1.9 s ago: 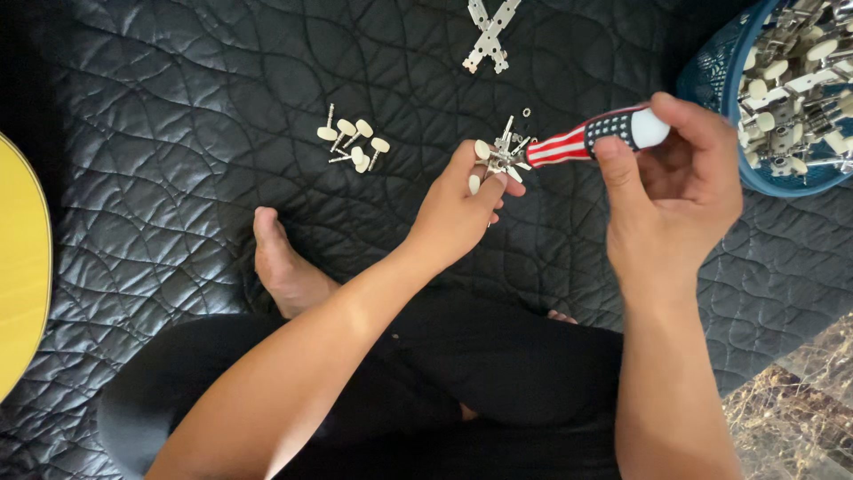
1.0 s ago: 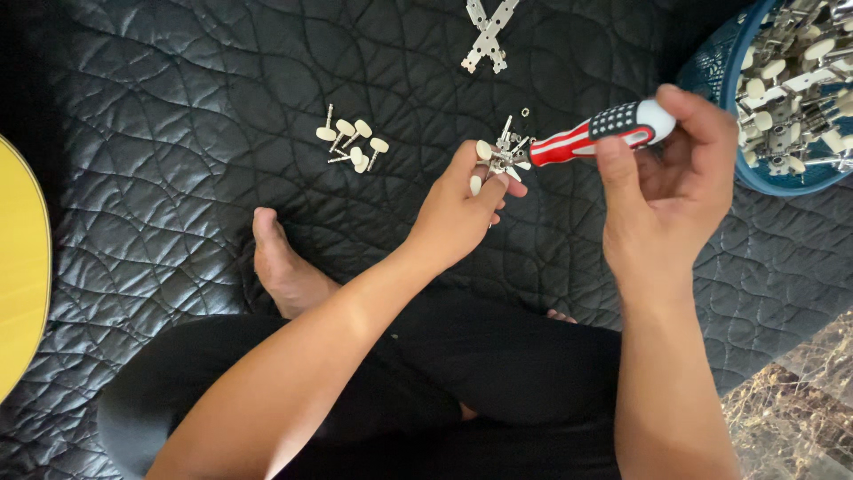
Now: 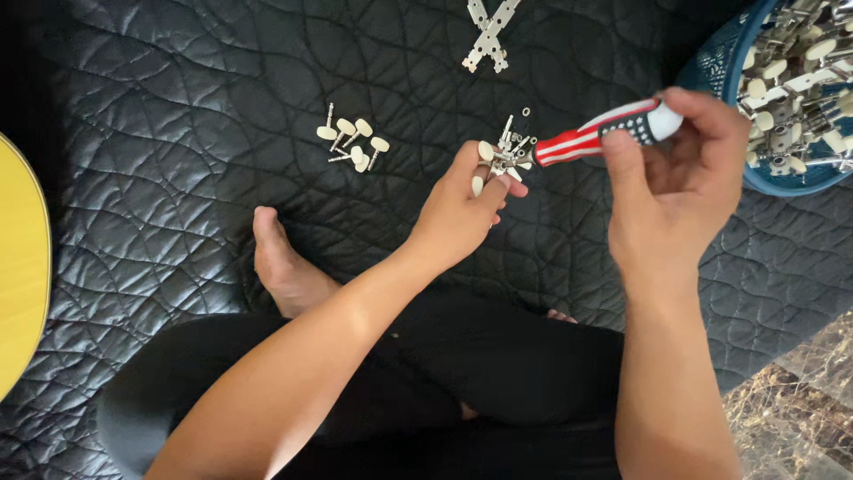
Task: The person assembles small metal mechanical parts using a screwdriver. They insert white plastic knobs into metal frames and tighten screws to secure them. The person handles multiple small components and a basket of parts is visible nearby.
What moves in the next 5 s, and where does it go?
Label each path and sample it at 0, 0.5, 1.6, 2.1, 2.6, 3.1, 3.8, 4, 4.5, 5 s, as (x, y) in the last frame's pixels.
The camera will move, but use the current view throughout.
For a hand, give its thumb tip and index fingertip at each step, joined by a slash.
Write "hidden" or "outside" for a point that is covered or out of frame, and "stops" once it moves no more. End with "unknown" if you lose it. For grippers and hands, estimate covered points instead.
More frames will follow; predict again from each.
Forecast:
stars-and-stripes screwdriver: (600, 136) (594, 132) (599, 143) (581, 149) (580, 152) (578, 153) (577, 155) (575, 154) (576, 152) (545, 189)
metal guitar tuner plate: (501, 163) (500, 163) (499, 163) (490, 169) (494, 174) (479, 159) (476, 162) (476, 161) (476, 165) (493, 167)
tuning peg with white knob: (488, 152) (486, 152) (485, 152) (481, 157) (486, 164) (469, 156) (463, 164) (462, 165) (462, 169) (485, 169)
left hand: (503, 181)/(509, 169) (501, 182)/(508, 171) (502, 180)/(505, 170) (491, 182)/(494, 175) (489, 191)/(502, 181) (485, 181)/(487, 161) (485, 178)/(485, 158) (478, 177)/(487, 155) (492, 177)/(493, 160) (478, 198)/(484, 150)
right hand: (617, 131)/(675, 100) (620, 136)/(662, 90) (619, 145)/(665, 101) (595, 157)/(624, 109) (592, 159)/(615, 110) (591, 158)/(613, 112) (590, 157)/(611, 114) (589, 158)/(608, 115) (590, 155)/(612, 112) (506, 173)/(516, 172)

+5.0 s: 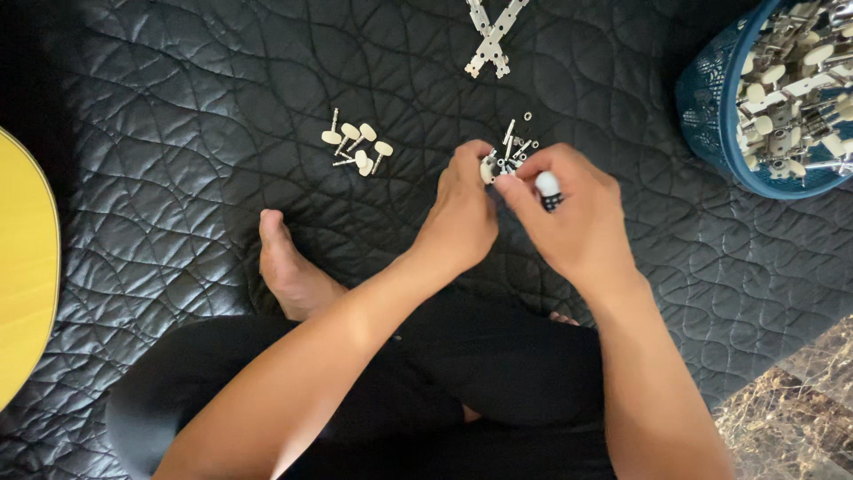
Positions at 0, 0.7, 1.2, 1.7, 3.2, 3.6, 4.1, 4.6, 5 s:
stars-and-stripes screwdriver: (546, 191) (548, 189) (548, 211) (513, 209) (615, 152) (593, 160) (572, 167) (557, 167) (553, 171)
metal guitar tuner plate: (494, 169) (506, 168) (480, 150) hidden (498, 134) (497, 135) (494, 134) (486, 134) (486, 144)
tuning peg with white knob: (486, 171) (519, 159) (516, 187) (405, 165) (393, 159) stops
left hand: (480, 200)/(486, 152) (496, 180)/(512, 133) (477, 163)/(482, 140) (491, 258)/(502, 247) (503, 156)/(502, 134) (503, 155)/(502, 132) (497, 157)/(497, 130) (488, 152)/(490, 130) (483, 161)/(489, 141)
right hand: (508, 175)/(518, 173) (508, 165)/(517, 145) (508, 189)/(497, 181) (469, 198)/(467, 149) (617, 134)/(669, 130) (591, 152)/(643, 149) (566, 167)/(611, 161) (550, 174)/(592, 164) (544, 179)/(581, 145)

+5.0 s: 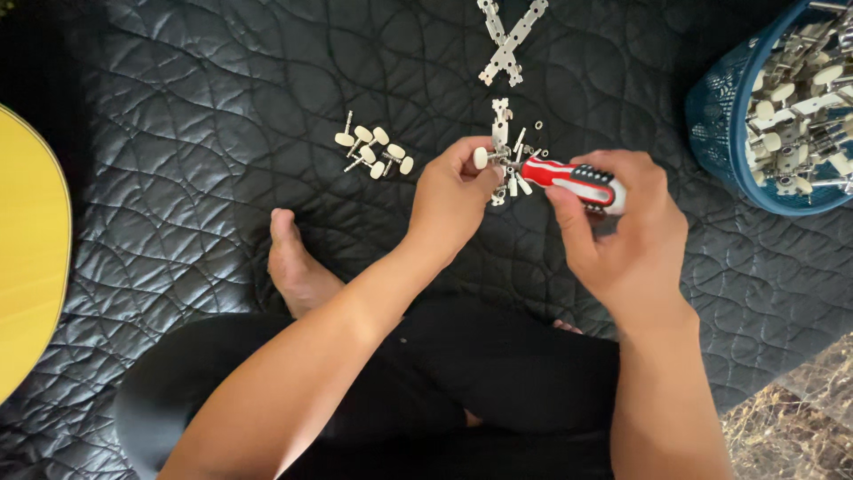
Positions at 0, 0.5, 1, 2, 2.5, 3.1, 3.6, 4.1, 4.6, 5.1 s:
stars-and-stripes screwdriver: (568, 181) (590, 178) (579, 184) (603, 158) (604, 153) (606, 156) (606, 157) (608, 156) (605, 161) (602, 160)
metal guitar tuner plate: (500, 152) (503, 152) (495, 154) (504, 148) (506, 159) (510, 162) (515, 164) stops
tuning peg with white knob: (484, 157) (487, 156) (479, 164) (487, 153) (490, 164) (492, 165) (498, 169) stops
left hand: (496, 169)/(503, 149) (498, 171)/(505, 148) (497, 172)/(504, 148) (502, 168)/(517, 146) (506, 178)/(519, 161) (507, 179)/(520, 162) (516, 181)/(527, 162) (515, 182)/(527, 163) stops
right hand: (558, 189)/(597, 157) (587, 184)/(612, 170) (575, 195)/(592, 190) (617, 168)/(665, 123) (650, 174)/(671, 127) (659, 170)/(665, 148) (637, 161)/(675, 136) (659, 174)/(691, 135) (637, 162)/(695, 143) (635, 163)/(665, 145)

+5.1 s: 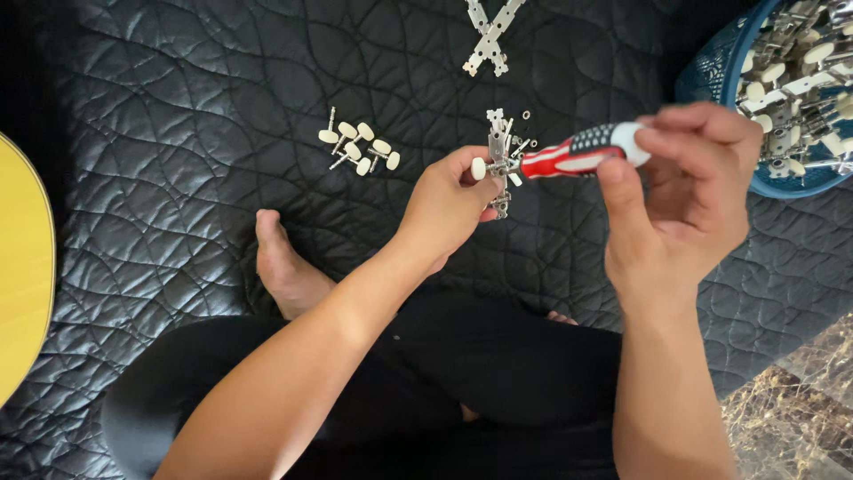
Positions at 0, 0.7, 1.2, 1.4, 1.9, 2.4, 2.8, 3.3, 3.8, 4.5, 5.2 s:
right hand: (612, 155)/(643, 136) (612, 153)/(650, 131) (623, 156)/(646, 127) (626, 160)/(646, 113) (594, 158)/(633, 138) (618, 161)/(636, 126) (598, 153)/(626, 124) (610, 158)/(628, 122) (593, 147)/(627, 130) (600, 156)/(641, 111) (604, 163)/(621, 125)

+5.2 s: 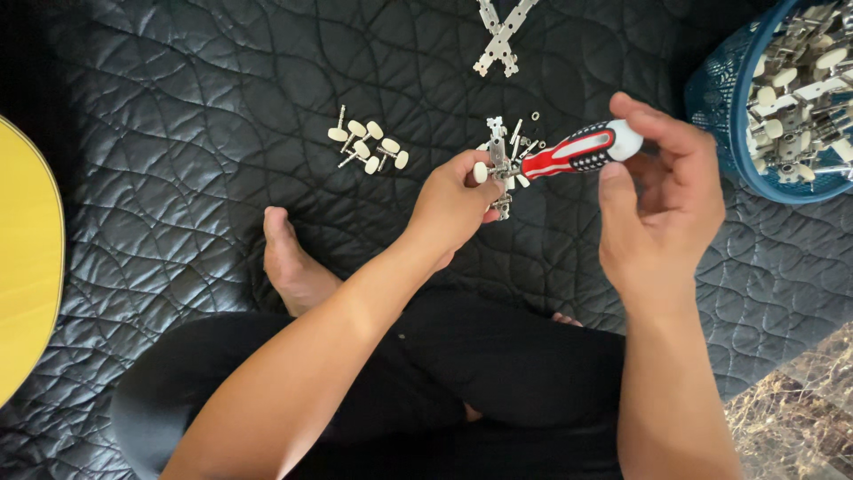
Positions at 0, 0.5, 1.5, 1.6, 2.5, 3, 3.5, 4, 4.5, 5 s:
stars-and-stripes screwdriver: (577, 152) (571, 156) (563, 155) (566, 159) (571, 162) (563, 178) (566, 177) (576, 171) (578, 173) (564, 178)
metal guitar tuner plate: (500, 168) (500, 171) (493, 171) (493, 171) (493, 170) (494, 173) (483, 165) (488, 156) (491, 164) (470, 136)
tuning peg with white knob: (484, 173) (485, 176) (481, 176) (481, 176) (480, 175) (483, 180) (472, 172) (471, 162) (472, 169) (456, 147)
left hand: (501, 182)/(508, 166) (501, 187)/(508, 173) (496, 186)/(504, 167) (494, 186)/(503, 167) (494, 187)/(500, 165) (491, 191)/(500, 171) (480, 184)/(489, 165) (489, 178)/(497, 160) (503, 180)/(498, 170) (472, 147)/(475, 140)
right hand: (616, 162)/(634, 124) (577, 157)/(618, 132) (570, 163)/(603, 120) (583, 158)/(606, 121) (590, 172)/(605, 122) (565, 178)/(576, 155) (572, 189)/(576, 159) (583, 174)/(595, 148) (587, 174)/(594, 150) (572, 183)/(576, 163)

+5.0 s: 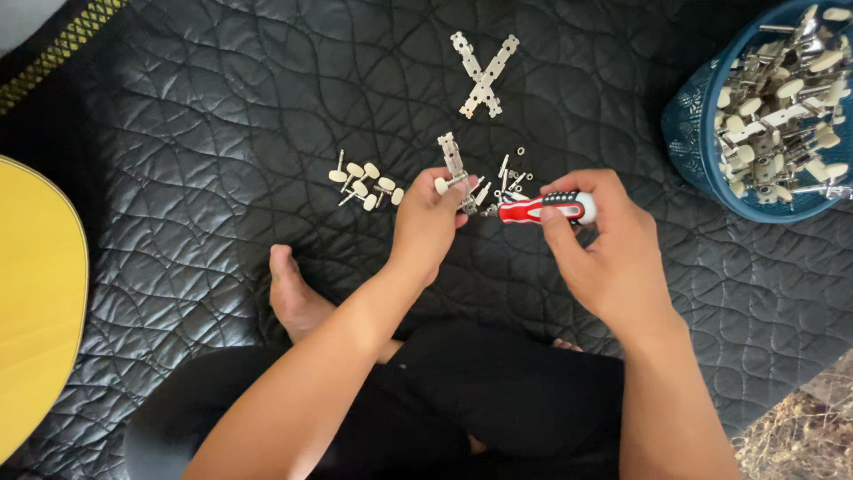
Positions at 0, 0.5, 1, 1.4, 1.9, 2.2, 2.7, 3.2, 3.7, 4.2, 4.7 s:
stars-and-stripes screwdriver: (542, 209) (547, 207) (535, 235) (534, 242) (454, 293) (430, 316) (430, 259) (438, 290) (445, 325) (537, 232) (519, 263)
metal guitar tuner plate: (458, 173) (459, 159) (529, 191) (489, 208) (401, 257) (394, 249) (262, 158) (249, 158) (328, 206) (377, 168) (392, 149)
tuning peg with white knob: (446, 184) (445, 176) (493, 214) (467, 220) (421, 265) (410, 262) (400, 234) hidden hidden hidden hidden
left hand: (460, 183)/(464, 177) (459, 178)/(461, 164) (504, 223)/(515, 200) (472, 232)/(472, 223) (389, 266)/(395, 247) (386, 280)/(387, 262) (263, 197)/(297, 175) (235, 189)/(275, 159) (305, 221)/(319, 189) (388, 185)/(421, 164) (437, 184)/(448, 154)
right hand: (550, 214)/(552, 196) (557, 209)/(562, 191) (493, 215)/(498, 202) (495, 216)/(509, 183) (410, 274)/(419, 252) (404, 262)/(406, 244) (405, 244)/(407, 221) (438, 270)/(448, 252) (449, 343)/(456, 309) (544, 258)/(558, 217) (522, 289)/(541, 248)

